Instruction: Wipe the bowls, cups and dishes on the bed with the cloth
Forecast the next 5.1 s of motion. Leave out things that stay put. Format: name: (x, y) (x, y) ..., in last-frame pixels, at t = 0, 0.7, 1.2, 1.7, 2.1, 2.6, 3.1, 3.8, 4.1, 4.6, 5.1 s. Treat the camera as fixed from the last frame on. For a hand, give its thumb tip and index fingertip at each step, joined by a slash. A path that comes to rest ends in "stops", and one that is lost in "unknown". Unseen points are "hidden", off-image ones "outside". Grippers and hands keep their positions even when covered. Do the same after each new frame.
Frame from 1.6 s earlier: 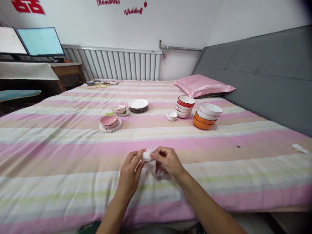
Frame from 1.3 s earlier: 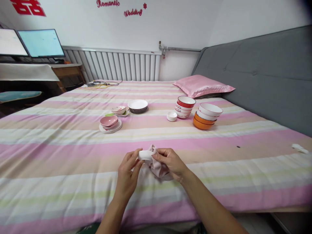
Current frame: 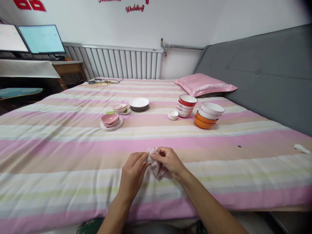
small white dish: (148, 158) (146, 154) (144, 151) (146, 151) (147, 149) (146, 150) (166, 124) (170, 114) (172, 111) (169, 115) (173, 114)
pale pink cloth: (158, 167) (164, 161) (163, 163) stops
left hand: (147, 162)/(151, 155) (141, 156)/(138, 150) (138, 153)/(136, 149) (139, 153)/(138, 150) (147, 160)/(138, 144) (144, 159)/(136, 144) (141, 156)/(135, 146) (138, 158)/(135, 150) unknown
right hand: (151, 155)/(157, 159) (164, 142)/(163, 147) (171, 142)/(170, 137) (149, 155)/(148, 155) (149, 154)/(149, 153) (147, 155)/(146, 156) (170, 127)/(166, 125) unknown

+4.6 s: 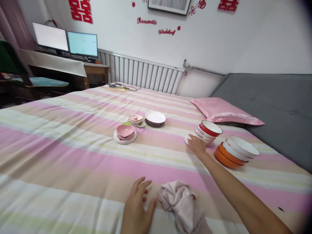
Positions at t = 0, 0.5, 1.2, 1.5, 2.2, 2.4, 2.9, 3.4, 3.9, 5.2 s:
pale pink cloth: (182, 205) (182, 205) (182, 205) (182, 205) (182, 205) (182, 205) (175, 189) (199, 172) (162, 192) (164, 193)
pink peach-shaped bowl with green leaf: (125, 131) (125, 131) (123, 132) (126, 140) (146, 189) (145, 189) (150, 190) (150, 194) (166, 198) (165, 193)
left hand: (152, 197)/(153, 183) (150, 198)/(151, 185) (147, 200)/(149, 185) (143, 193)/(145, 182) (129, 177)/(142, 169) (130, 179)/(138, 171) (135, 179)/(142, 172) (135, 180)/(140, 174) (154, 186)/(167, 185) (148, 186)/(166, 186)
right hand: (189, 139)/(189, 137) (146, 130)/(148, 130) (130, 130)/(133, 129) unknown

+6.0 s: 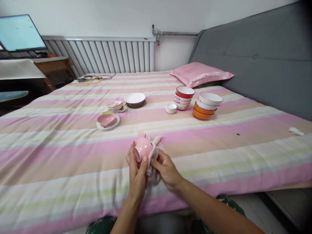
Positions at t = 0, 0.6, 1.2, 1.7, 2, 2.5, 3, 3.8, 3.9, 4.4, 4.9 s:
pale pink cloth: (154, 156) (160, 163) (162, 146) (165, 152) (170, 168) (160, 156) (167, 147) (164, 154) (165, 154) (183, 146) (176, 148)
pink peach-shaped bowl with green leaf: (143, 149) (148, 149) (153, 157) (153, 159) (151, 157) (139, 154) (140, 153) (141, 154) (141, 154) (140, 152) (144, 153)
left hand: (145, 156)/(134, 143) (150, 157)/(138, 142) (158, 164)/(148, 142) (160, 167)/(143, 142) (154, 160)/(136, 139) (135, 151)/(136, 149) (134, 152)/(134, 150) (137, 152)/(137, 150) (137, 152)/(137, 150) (135, 151)/(134, 149) (139, 152)/(138, 153)
right hand: (149, 159)/(147, 150) (162, 142)/(156, 141) (158, 148)/(161, 144) (157, 146)/(158, 144) (159, 144)/(156, 140) (165, 139)/(156, 137) (168, 136)/(167, 128) (160, 144)/(162, 146) (159, 146)/(161, 146) (207, 118)/(202, 121) (176, 129)/(175, 137)

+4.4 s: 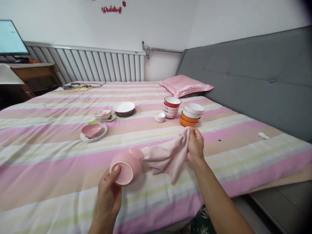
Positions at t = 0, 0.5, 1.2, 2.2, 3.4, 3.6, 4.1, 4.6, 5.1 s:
pale pink cloth: (169, 157) (160, 161) (144, 157) (145, 155) (148, 172) (144, 168) (143, 165) (146, 168) (143, 165)
pink peach-shaped bowl with green leaf: (126, 166) (130, 168) (127, 168) (135, 176) (131, 177) (129, 182) (132, 192) (136, 163) (125, 170)
left hand: (120, 165)/(120, 163) (125, 167)/(124, 167) (123, 169)/(122, 165) (138, 178)/(134, 171) (135, 184)/(126, 177) (134, 191)/(124, 184) (141, 204)/(137, 190) (134, 166)/(134, 157) (120, 168)/(122, 158)
right hand: (190, 128)/(186, 131) (162, 140)/(162, 148) (141, 162)/(144, 156) (148, 155)/(143, 160) (148, 161)/(145, 165) (143, 168)/(143, 173) (135, 180)/(139, 187) (147, 162)/(143, 165) (135, 180)/(132, 181)

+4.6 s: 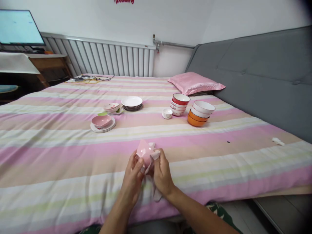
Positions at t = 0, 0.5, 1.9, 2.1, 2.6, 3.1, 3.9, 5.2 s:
pale pink cloth: (154, 159) (151, 157) (153, 156) (152, 156) (148, 166) (160, 153) (149, 155) (159, 169)
pink peach-shaped bowl with green leaf: (145, 153) (134, 159) (138, 158) (134, 159) (129, 157) (128, 161) (139, 164) (148, 158)
left hand: (143, 156)/(142, 148) (130, 156)/(131, 148) (132, 159)/(135, 148) (123, 155)/(136, 150) (116, 154)/(132, 146) (116, 152)/(125, 145) (131, 156)/(137, 152) (147, 170)/(143, 152)
right hand: (155, 154)/(151, 156) (143, 169)/(140, 170) (144, 168)/(141, 172) (141, 170)/(137, 173) (148, 159)/(138, 158) (170, 136)/(166, 130) (146, 159)/(143, 157) (159, 149)/(156, 151)

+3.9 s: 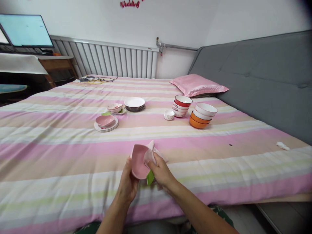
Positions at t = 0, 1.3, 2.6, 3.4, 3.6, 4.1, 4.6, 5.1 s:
pale pink cloth: (151, 155) (160, 168) hidden (140, 166) (141, 166) (142, 168) (139, 170) (144, 166)
pink peach-shaped bowl with green leaf: (141, 162) (150, 158) (136, 166) (131, 168) (129, 167) (129, 165) (132, 165) (128, 164)
left hand: (133, 154)/(139, 151) (148, 168)/(144, 151) (121, 153)/(136, 152) (128, 153)/(139, 148) (123, 152)/(134, 147) (123, 152)/(132, 152) (129, 153)/(139, 150) (120, 151)/(127, 151)
right hand: (147, 159)/(145, 157) (160, 149)/(157, 151) unknown

